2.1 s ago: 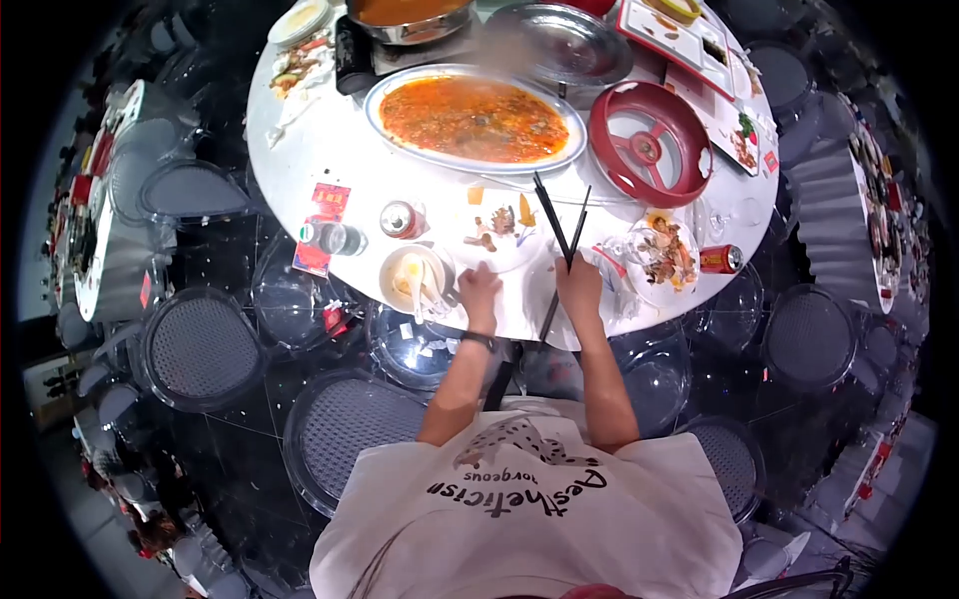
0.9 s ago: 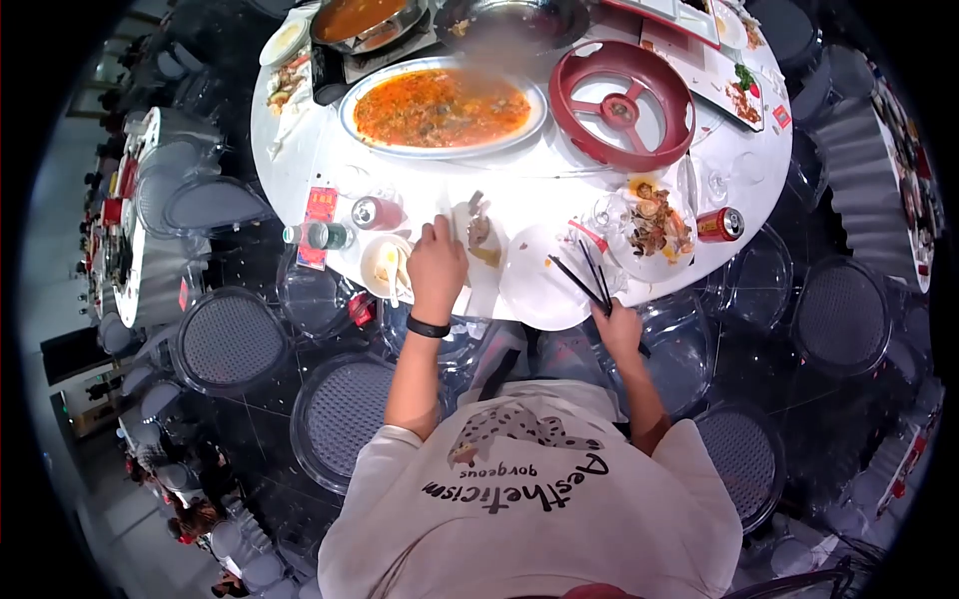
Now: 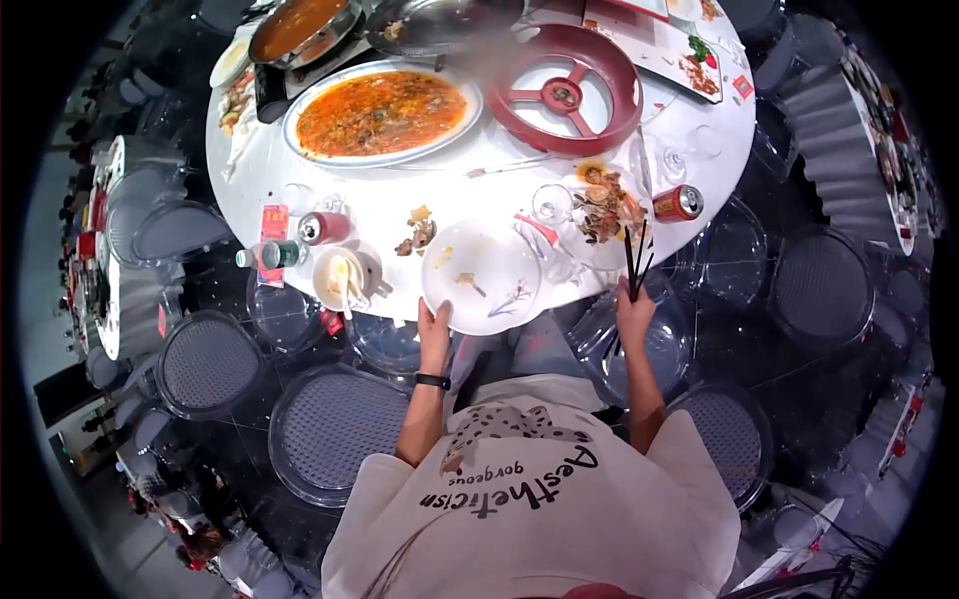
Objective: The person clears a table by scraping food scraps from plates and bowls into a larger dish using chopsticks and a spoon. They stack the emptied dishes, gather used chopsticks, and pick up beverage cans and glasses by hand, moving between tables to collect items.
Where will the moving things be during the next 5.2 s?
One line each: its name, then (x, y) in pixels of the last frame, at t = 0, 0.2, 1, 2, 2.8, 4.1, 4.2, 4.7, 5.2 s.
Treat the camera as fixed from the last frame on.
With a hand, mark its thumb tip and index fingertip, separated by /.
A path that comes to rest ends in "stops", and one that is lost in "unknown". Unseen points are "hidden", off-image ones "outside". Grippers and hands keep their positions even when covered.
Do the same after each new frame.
bunch of black chopsticks: (635, 270) (645, 253) (659, 320) (405, 245) (489, 288) (465, 337) (469, 314) (519, 305) (521, 318)
white plate with a few scraps: (481, 276) (500, 276) (464, 291) (372, 432) (399, 401) (411, 296) (408, 294) (388, 311) (429, 352)
empty white plate: (505, 271) (505, 271) (470, 291) (385, 423) (410, 393) (417, 292) (413, 291) (394, 307) (435, 347)
white plate with orange sauce stains: (602, 214) (604, 213) (623, 258) (441, 248) (466, 255) (427, 286) (446, 260) (456, 282) (446, 335)
left hand: (445, 303)/(438, 287) (468, 307)/(457, 306) (437, 334)/(429, 310) (369, 467)/(363, 446) (395, 439)/(390, 417) (407, 320)/(400, 335) (398, 321)/(395, 330) (384, 353)/(379, 333) (416, 398)/(409, 368)
right hand: (618, 281)/(618, 289) (621, 257)/(622, 265) (652, 300)/(651, 301) (435, 263)/(437, 244) (496, 294)/(496, 278) (480, 336)/(465, 320) (487, 312)/(480, 300) (493, 301)/(491, 304) (493, 339)/(502, 322)

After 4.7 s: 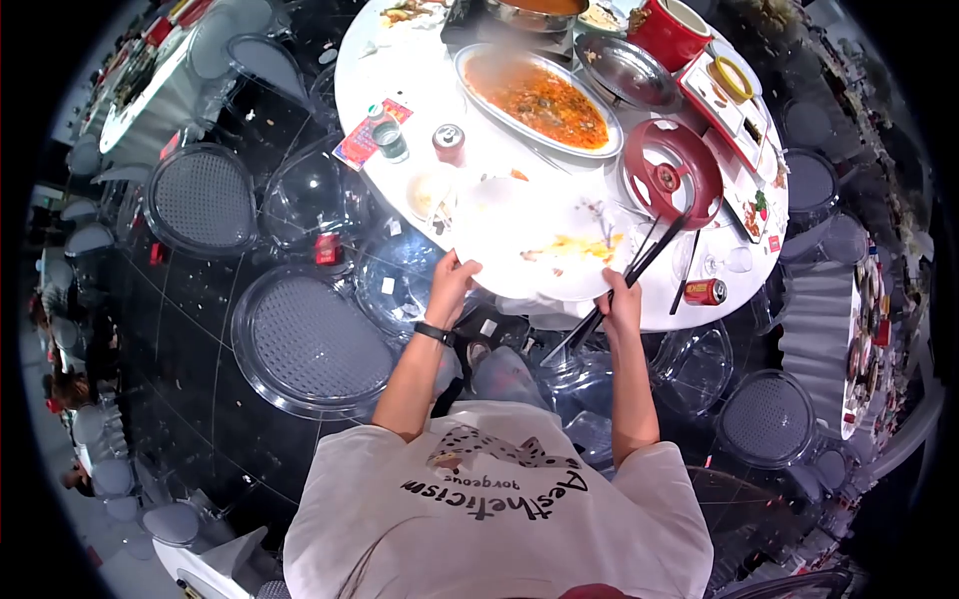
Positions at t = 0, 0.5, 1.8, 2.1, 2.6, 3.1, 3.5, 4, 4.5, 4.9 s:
bunch of black chopsticks: (626, 280) (607, 297) (686, 282) (665, 306) (662, 309) (523, 191) (476, 192) (479, 227) (245, 204) (164, 134)
white plate with a few scraps: (502, 235) (521, 285) (522, 295) (521, 297) (510, 304) (443, 337) (320, 393) (220, 414) (156, 354) (116, 260)
empty white plate: (499, 238) (519, 288) (517, 297) (516, 299) (506, 306) (442, 338) (323, 392) (226, 414) (161, 353) (121, 261)
white plate with orange sauce stains: (578, 244) (543, 281) (535, 291) (533, 292) (518, 300) (445, 330) (314, 391) (207, 410) (148, 352) (110, 258)
single black chopstick: (685, 273) (685, 273) (684, 264) (657, 292) (664, 304) hidden hidden hidden hidden hidden
small white bowl: (433, 196) (433, 196) (433, 196) (433, 196) (433, 196) (433, 196) (433, 196) (434, 217) (232, 245) (100, 236)
bunch of white soup spoons: (439, 210) (439, 210) (439, 210) (439, 210) (439, 210) (439, 210) (439, 210) (440, 238) (237, 262) (103, 232)
left hand: (479, 266)/(480, 249) (489, 319)/(493, 291) (487, 322)/(490, 294) (485, 323)/(489, 298) (465, 337)/(469, 311) (406, 395)/(400, 361) (313, 469)/(298, 439) (209, 468)/(203, 445) (143, 393)/(144, 374) (103, 290)/(108, 276)
right hand: (608, 268)/(603, 271) (583, 301)/(585, 296) (678, 300)/(687, 299) (654, 324)/(666, 329) (656, 329)/(664, 330) (497, 225)/(498, 224) (458, 196)/(464, 205) (454, 228)/(462, 231) (252, 244)/(259, 244) (102, 219)/(111, 212)

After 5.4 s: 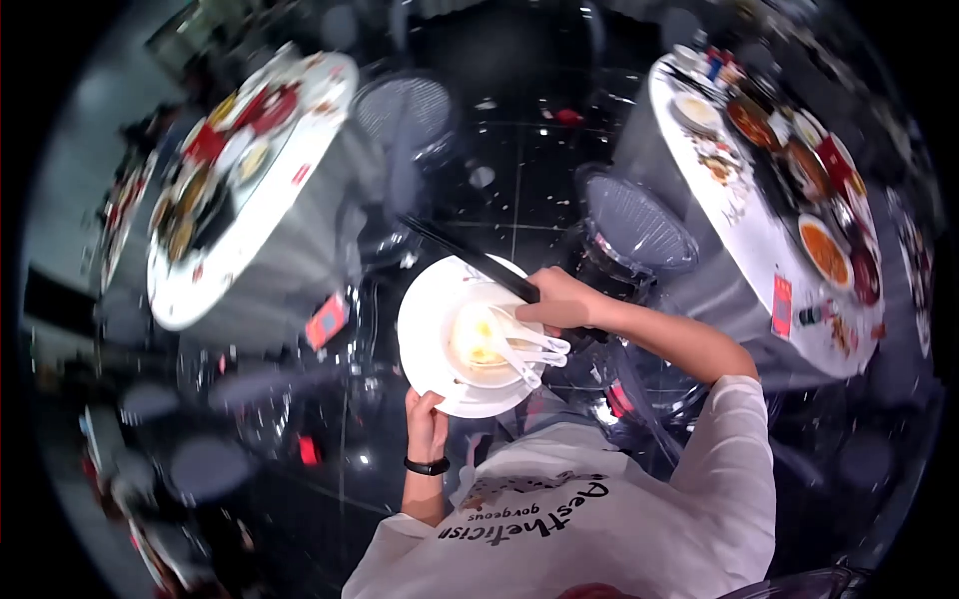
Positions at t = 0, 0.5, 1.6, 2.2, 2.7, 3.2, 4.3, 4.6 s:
bunch of black chopsticks: (487, 270) (569, 71) (724, 108) (708, 65) (699, 70) (695, 91) stops
white plate with a few scraps: (470, 338) (536, 108) (699, 112) stops
empty white plate: (470, 340) (535, 110) (698, 112) stops
white plate with orange sauce stains: (470, 334) (537, 103) (702, 111) stops
small white bowl: (489, 338) (544, 82) (707, 99) (694, 53) stops
bunch of white soup spoons: (518, 343) (556, 94) (704, 106) (692, 59) (687, 53) (690, 57) (702, 81) (697, 79)
left hand: (441, 394)/(442, 365) (500, 108)/(509, 104) (694, 90)/(700, 95) (693, 42)/(697, 47) (690, 43)/(697, 48) (688, 52)/(691, 48) (699, 71)/(705, 71) (691, 69)/(696, 70)
right hand: (522, 313)/(535, 317) (566, 79)/(570, 88) (712, 101)/(710, 105) (700, 57)/(700, 62) (696, 63)/(693, 66) (690, 86)/(704, 94) (697, 87)/(698, 92) (693, 87)/(690, 91)

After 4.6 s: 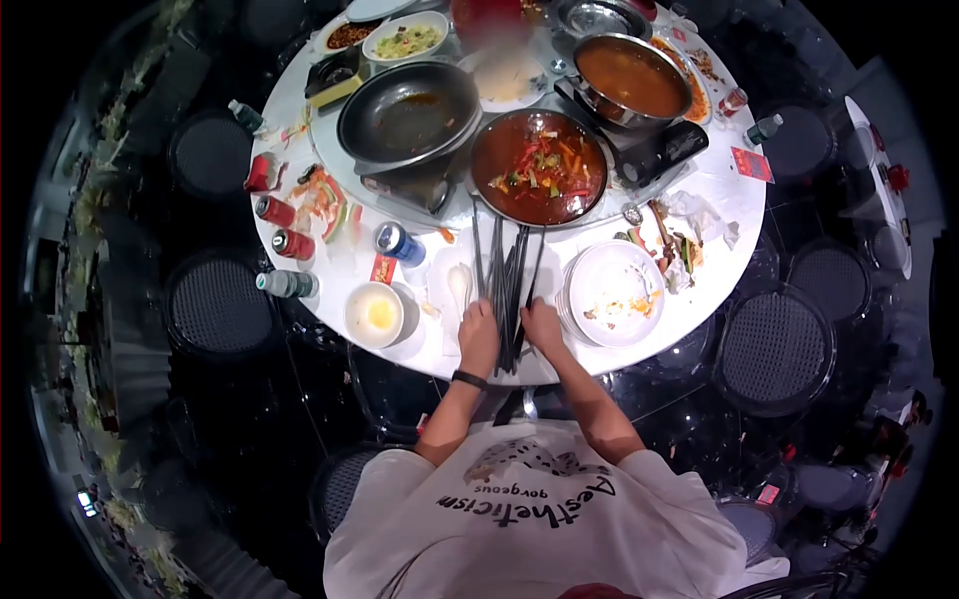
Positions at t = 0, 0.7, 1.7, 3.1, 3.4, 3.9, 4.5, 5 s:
metal ladle: hidden hidden outside (532, 187) (530, 250) (495, 307) (499, 283) (499, 283)
left hand: (487, 318)/(485, 305) (501, 331)/(490, 316) (520, 391)/(514, 385) (461, 411)/(463, 403) (446, 421)/(448, 413) (437, 431)/(438, 423) (364, 378)/(362, 367) (484, 390)/(484, 379)
right hand: (521, 305)/(532, 309) (584, 279)/(582, 277) outside (616, 220)/(616, 228) (569, 315)/(570, 304) (494, 370)/(499, 350) (632, 372)/(639, 365) (660, 277)/(652, 269)

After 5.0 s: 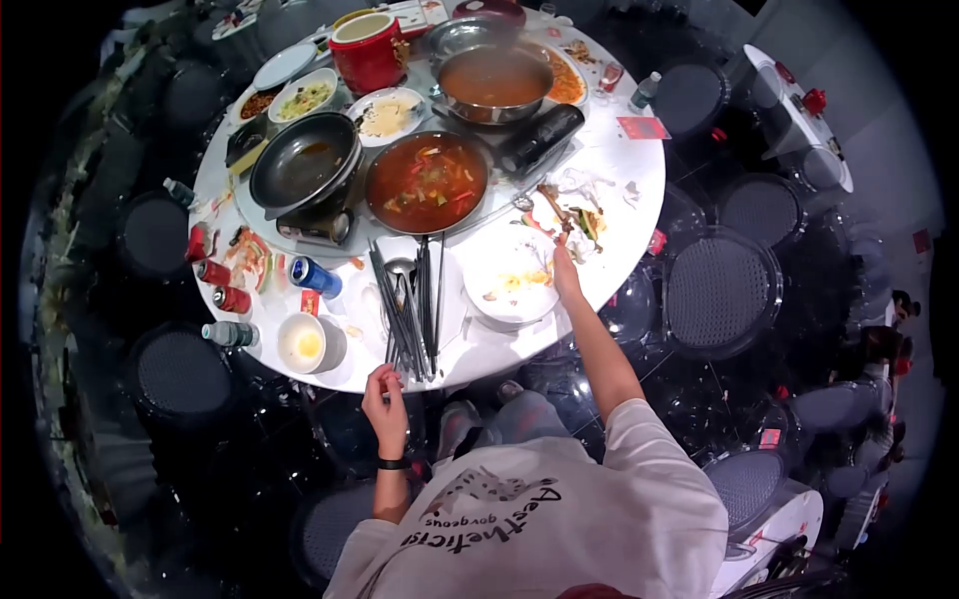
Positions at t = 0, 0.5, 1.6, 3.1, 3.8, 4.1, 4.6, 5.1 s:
red drink can: (213, 273) (213, 273) (213, 273) (213, 273) (162, 255) (134, 258) (140, 225) (135, 210)
red drink can: (231, 299) (231, 299) (231, 299) (231, 299) (231, 299) (231, 299) (230, 302) (212, 185)
left hand: (391, 377)/(391, 367) (439, 380)/(437, 372) outside (114, 398)/(116, 395) (112, 281)/(114, 279) (117, 263)/(119, 238) (132, 235)/(137, 210) (130, 216)/(133, 199)
right hand: (559, 248)/(552, 245) (558, 273)/(553, 268) (425, 526)/(418, 535) (160, 333)/(166, 316) (155, 258)/(154, 244) (124, 259)/(130, 249) (213, 277)/(221, 307) (195, 186)/(203, 175)

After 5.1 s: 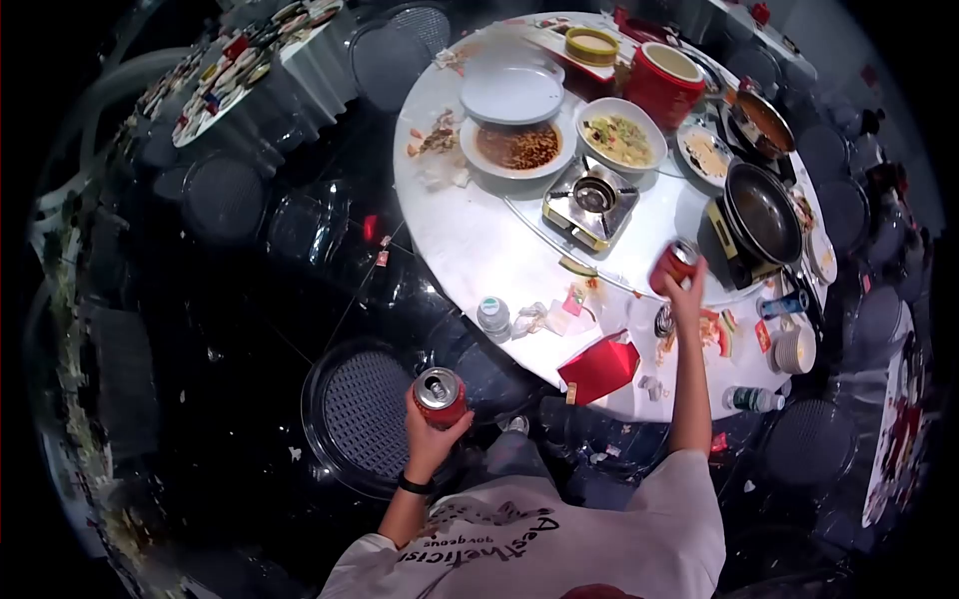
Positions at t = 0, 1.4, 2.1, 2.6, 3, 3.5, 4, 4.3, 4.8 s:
red drink can: (439, 398) (399, 405) (407, 405) (408, 406) (409, 406) stops
red drink can: (674, 267) (536, 118) (544, 132) (540, 133) (541, 138) (535, 142) (534, 138) stops
left hand: (473, 416)/(427, 380) (428, 406)/(381, 385) (435, 409)/(387, 388) stops
right hand: (665, 277)/(696, 254) (527, 117)/(530, 116) (539, 134)/(541, 137) (540, 126)/(542, 124) (545, 131)/(546, 127) (541, 135)/(542, 130) (540, 133)/(541, 129) (535, 130)/(535, 126) (537, 125)/(538, 123)

